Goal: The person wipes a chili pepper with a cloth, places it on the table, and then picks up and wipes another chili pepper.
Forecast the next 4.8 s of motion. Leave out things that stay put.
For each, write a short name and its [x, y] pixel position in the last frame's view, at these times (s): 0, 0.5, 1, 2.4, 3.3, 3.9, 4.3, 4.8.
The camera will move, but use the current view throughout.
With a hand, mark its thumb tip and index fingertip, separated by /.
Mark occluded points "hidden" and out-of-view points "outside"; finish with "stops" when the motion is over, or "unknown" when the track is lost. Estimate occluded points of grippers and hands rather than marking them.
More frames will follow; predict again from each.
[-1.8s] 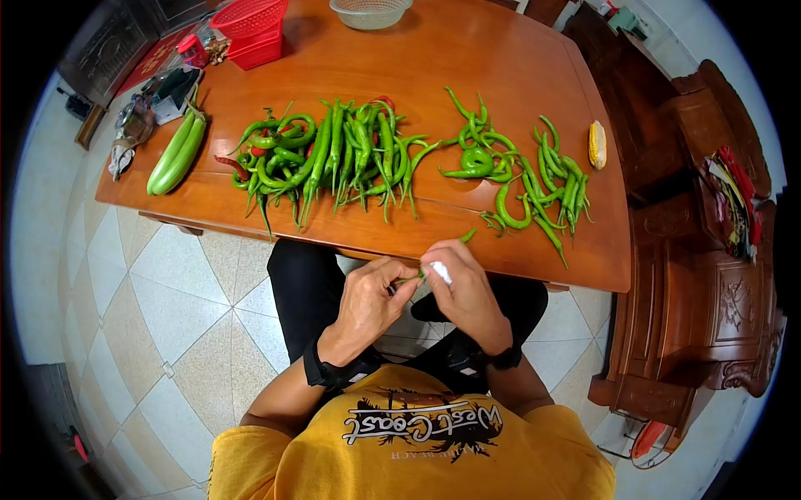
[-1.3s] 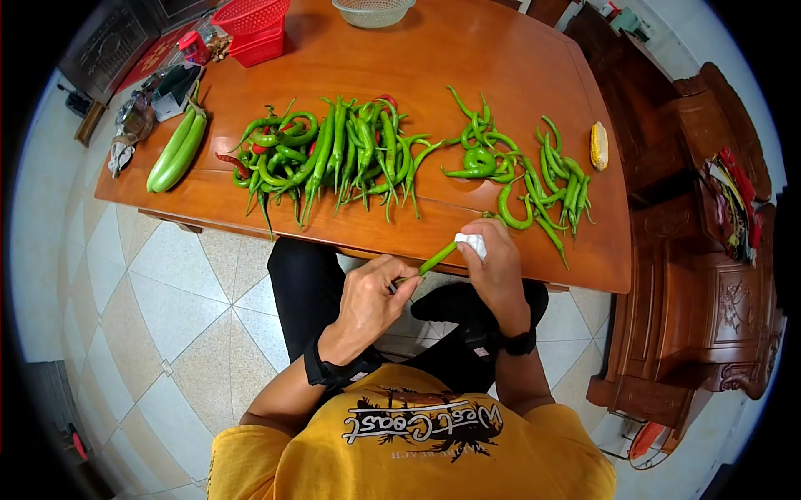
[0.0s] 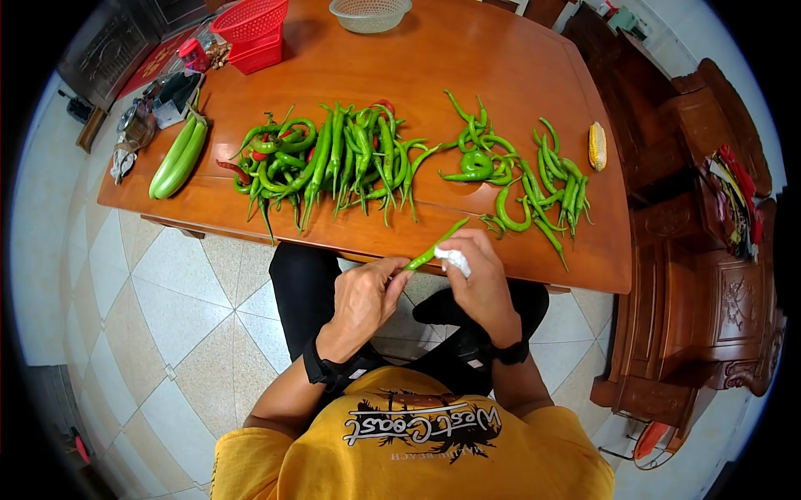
white cloth: [454, 259] [450, 253] [467, 240] [475, 244] [457, 250] [524, 229] [525, 233] [468, 274]
long, slightly bent green chili pepper: [434, 247] [430, 251] [437, 251] [439, 254] [435, 250] [321, 142] [309, 147] [310, 147]
C-shaped green chili pepper: [504, 216] [504, 216] [504, 216] [504, 216] [504, 216] [504, 216] [512, 220] [433, 266]
left hand: [406, 273]/[404, 262] [408, 283]/[406, 281] [409, 287]/[407, 291] [412, 290]/[408, 301] [413, 289]/[405, 303] [310, 182]/[314, 203] [289, 178]/[288, 181] [395, 243]/[397, 242]
right hand: [451, 263]/[446, 247] [441, 257]/[439, 241] [462, 240]/[460, 227] [469, 244]/[468, 230] [454, 252]/[450, 239] [523, 230]/[524, 211] [523, 234]/[524, 218] [457, 278]/[449, 260]

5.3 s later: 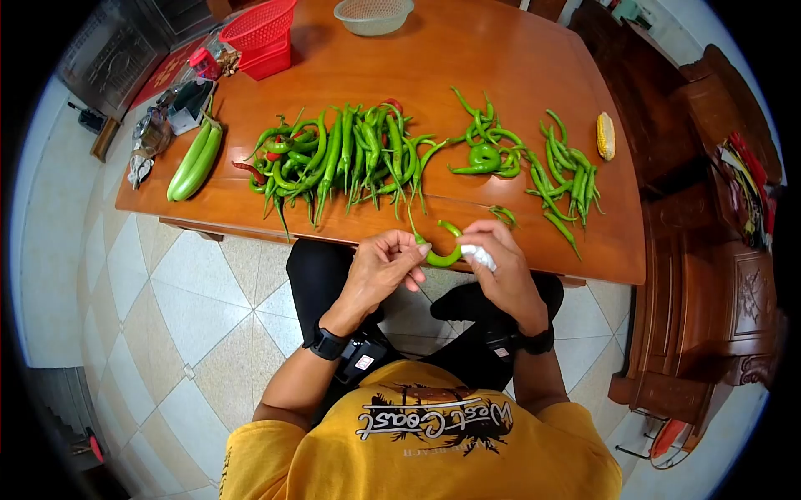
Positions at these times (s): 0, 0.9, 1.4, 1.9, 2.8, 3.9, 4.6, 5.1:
white cloth: [478, 256] [449, 276] [478, 274] [478, 296] [498, 297] [454, 259] [474, 238] [452, 251]
C-shaped green chili pepper: [444, 260] [463, 255] [459, 280] [460, 292] [459, 305] hidden [455, 223] [454, 223]
left hand: [426, 246]/[422, 252] [434, 269]/[435, 268] [434, 290]/[439, 290] [436, 294]/[441, 291] [409, 290]/[433, 284] [443, 268]/[447, 273] [439, 256]/[446, 258] [441, 259]/[446, 261]
right hand: [470, 260]/[463, 241] [446, 280]/[441, 265] [469, 269]/[468, 257] [463, 289]/[462, 281] [477, 306]/[474, 288] [449, 263]/[444, 244] [480, 248]/[475, 218] [454, 254]/[449, 239]

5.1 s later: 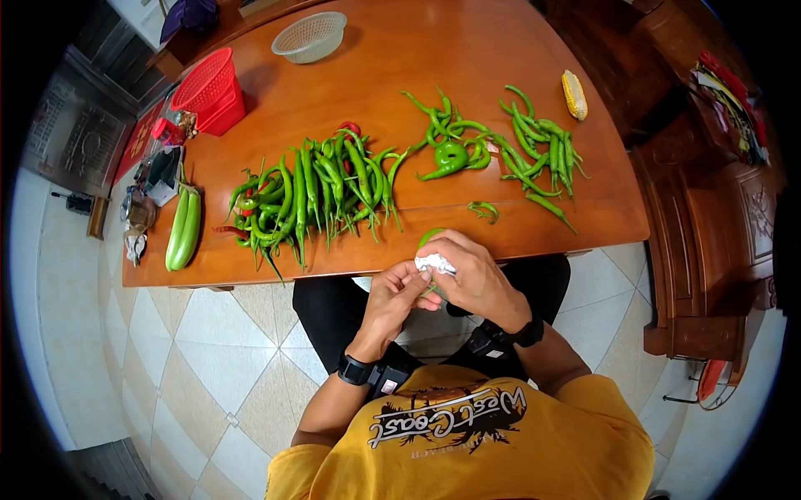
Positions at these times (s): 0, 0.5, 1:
white cloth: [434, 262] [461, 232] [453, 244]
right hand: [437, 265]/[428, 252] [461, 237]/[460, 220] [447, 248]/[445, 233]

